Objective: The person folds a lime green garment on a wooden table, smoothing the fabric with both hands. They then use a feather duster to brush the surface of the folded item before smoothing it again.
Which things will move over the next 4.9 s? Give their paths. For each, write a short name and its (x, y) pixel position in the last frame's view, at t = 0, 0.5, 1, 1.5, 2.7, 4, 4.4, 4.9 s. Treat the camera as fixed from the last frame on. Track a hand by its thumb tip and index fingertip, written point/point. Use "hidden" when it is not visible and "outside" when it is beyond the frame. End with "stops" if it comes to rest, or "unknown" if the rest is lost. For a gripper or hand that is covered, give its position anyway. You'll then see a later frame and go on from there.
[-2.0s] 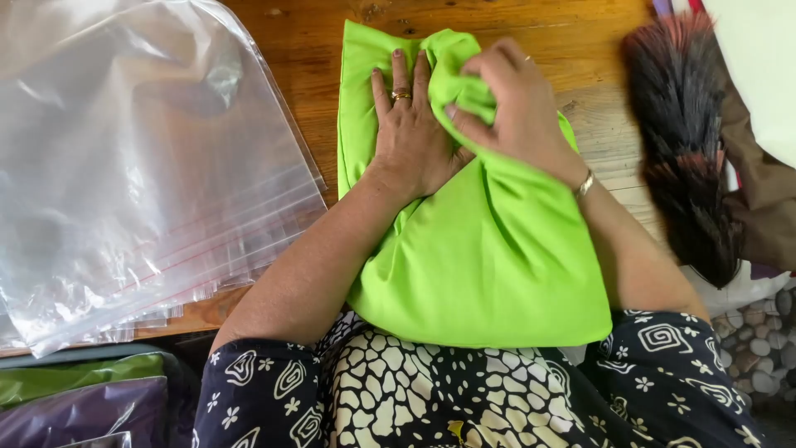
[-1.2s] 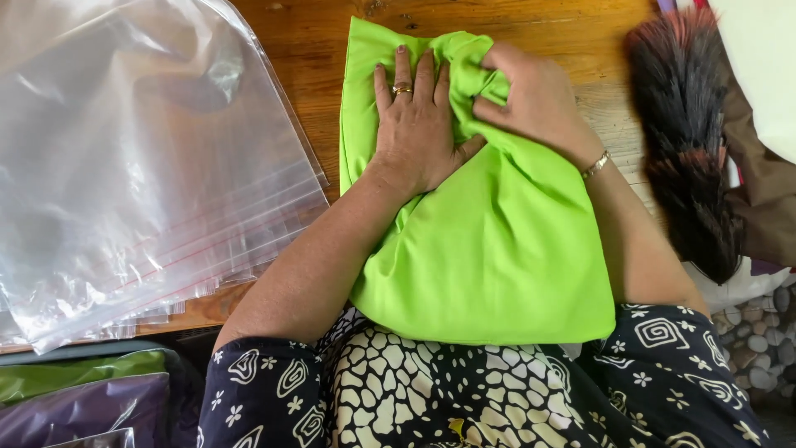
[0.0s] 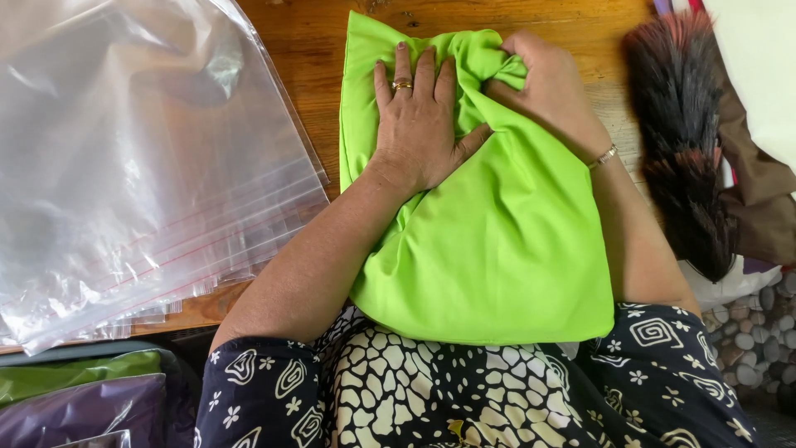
lime green fabric cushion: (475, 189) (476, 186) (477, 188) (477, 188) (472, 193) (461, 201) (467, 182) (466, 186)
left hand: (492, 125)/(447, 59) (495, 119)/(448, 57) (497, 119)/(449, 56) (495, 119)/(450, 56) (484, 127)/(447, 76) (459, 132)/(455, 92) (484, 127)/(461, 61) (484, 132)/(466, 66)
right hand: (492, 86)/(496, 66) (530, 45)/(523, 41) (502, 73)/(506, 69) (511, 65)/(521, 64) (499, 88)/(519, 64) (463, 177)/(486, 124) (531, 86)/(538, 73) (557, 100)/(550, 74)

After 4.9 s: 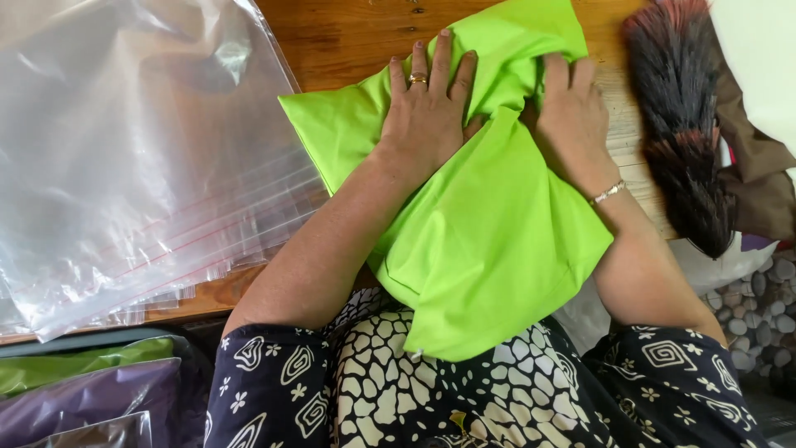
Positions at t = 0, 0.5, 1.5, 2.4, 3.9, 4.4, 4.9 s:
lime green fabric cushion: (470, 172) (463, 183) (466, 198) (515, 143) (464, 157) (458, 158) (460, 149)
left hand: (488, 117)/(470, 52) (439, 137)/(465, 60) (491, 154)/(482, 74) (456, 108)/(413, 100) (468, 142)/(457, 84) (479, 138)/(482, 74) (481, 127)/(445, 157)
right hand: (558, 86)/(551, 60) (476, 123)/(482, 109) (479, 161)/(495, 165) (645, 96)/(654, 55) (440, 76)/(476, 90) (418, 131)/(457, 112) (460, 66)/(500, 37)

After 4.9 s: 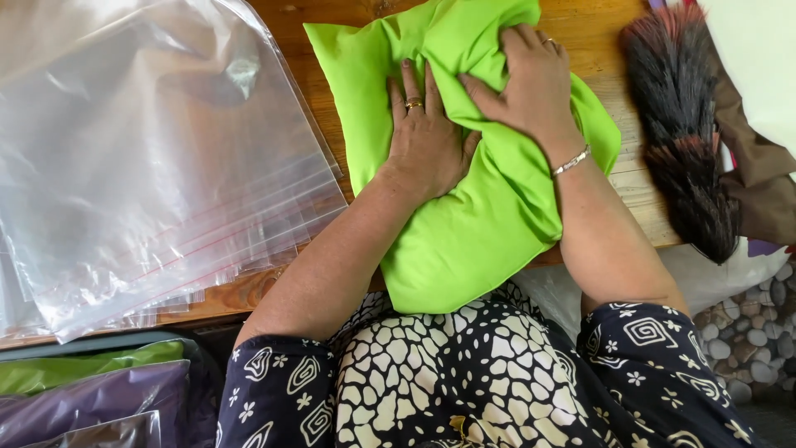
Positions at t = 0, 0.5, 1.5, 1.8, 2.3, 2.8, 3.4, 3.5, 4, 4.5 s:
left hand: (482, 134)/(448, 164) (487, 125)/(449, 104) (487, 127)/(449, 108) (489, 127)/(449, 116) (491, 126)/(448, 120) (491, 126)/(448, 120) (493, 127)/(449, 117) (492, 127)/(448, 118) (492, 127)/(449, 117) (480, 140)/(444, 102)
right hand: (461, 76)/(500, 47) (489, 44)/(523, 33) (486, 55)/(514, 25) (489, 55)/(515, 30) (491, 53)/(517, 30) (492, 54)/(518, 29) (492, 54)/(521, 40) (492, 55)/(523, 46) (492, 54)/(520, 38) (426, 146)/(465, 134)

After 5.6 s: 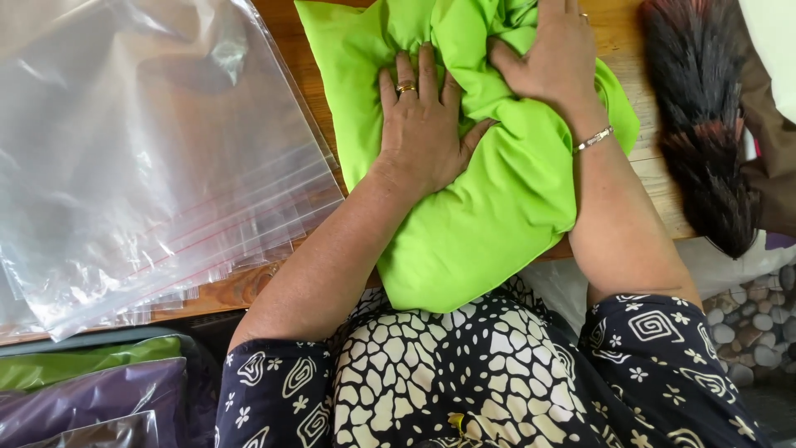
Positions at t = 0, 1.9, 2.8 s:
left hand: (495, 119)/(450, 72) (501, 141)/(461, 102) (503, 112)/(460, 43)
right hand: (493, 44)/outside (495, 79)/(536, 97) (435, 85)/(472, 94)

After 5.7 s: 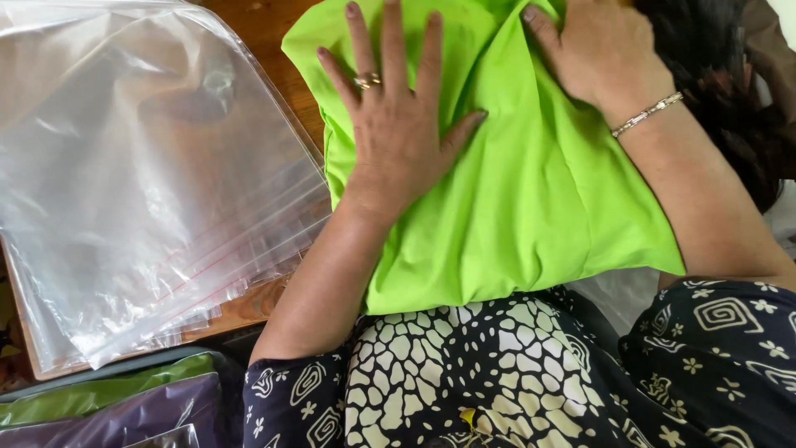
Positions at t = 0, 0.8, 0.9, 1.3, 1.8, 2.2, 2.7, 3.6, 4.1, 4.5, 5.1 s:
lime green fabric cushion: (488, 152) (452, 157) (446, 162) (449, 139) (467, 152) (445, 147) (441, 154) (428, 127) (418, 106) (425, 109) (414, 109)
left hand: (486, 105)/(431, 19) (448, 125)/(420, 58) (432, 127)/(417, 62) (362, 38)/(348, 61) (401, 186)/(356, 104) (452, 139)/(406, 68) (414, 119)/(377, 97) (447, 82)/(433, 29) (431, 58)/(393, 21) (409, 79)/(351, 2) (403, 48)/outside
right hand: (511, 18)/(557, 24) (456, 80)/(466, 78) (439, 119)/(447, 117) (538, 145)/(567, 56) (569, 21)/outside (478, 141)/(489, 55) (502, 114)/(500, 51) (472, 33)/(471, 30) (510, 5)/outside (463, 23)/outside (439, 14)/(459, 6)

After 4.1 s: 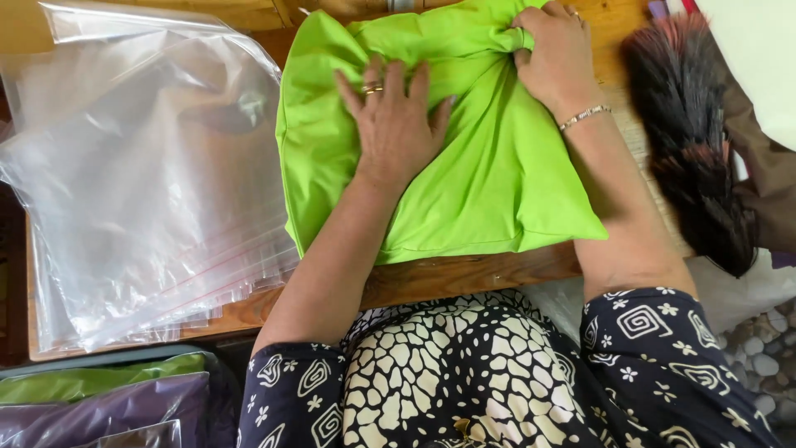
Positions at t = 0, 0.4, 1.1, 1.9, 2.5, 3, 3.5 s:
lime green fabric cushion: (433, 137) (440, 139) (430, 139) (426, 156) (431, 166) (443, 147) (443, 137)
left hand: (450, 96)/(418, 60) (427, 112)/(382, 41) (425, 84)/(374, 34) (410, 108)/(375, 46) (410, 121)/(406, 108) (444, 106)/(400, 60) (420, 75)/(399, 82)
right hand: (523, 56)/(517, 31) (481, 68)/(504, 11) (461, 59)/(478, 53) (444, 101)/(448, 95) (438, 97)/(442, 96) (472, 83)/(489, 53) (509, 56)/(512, 35)

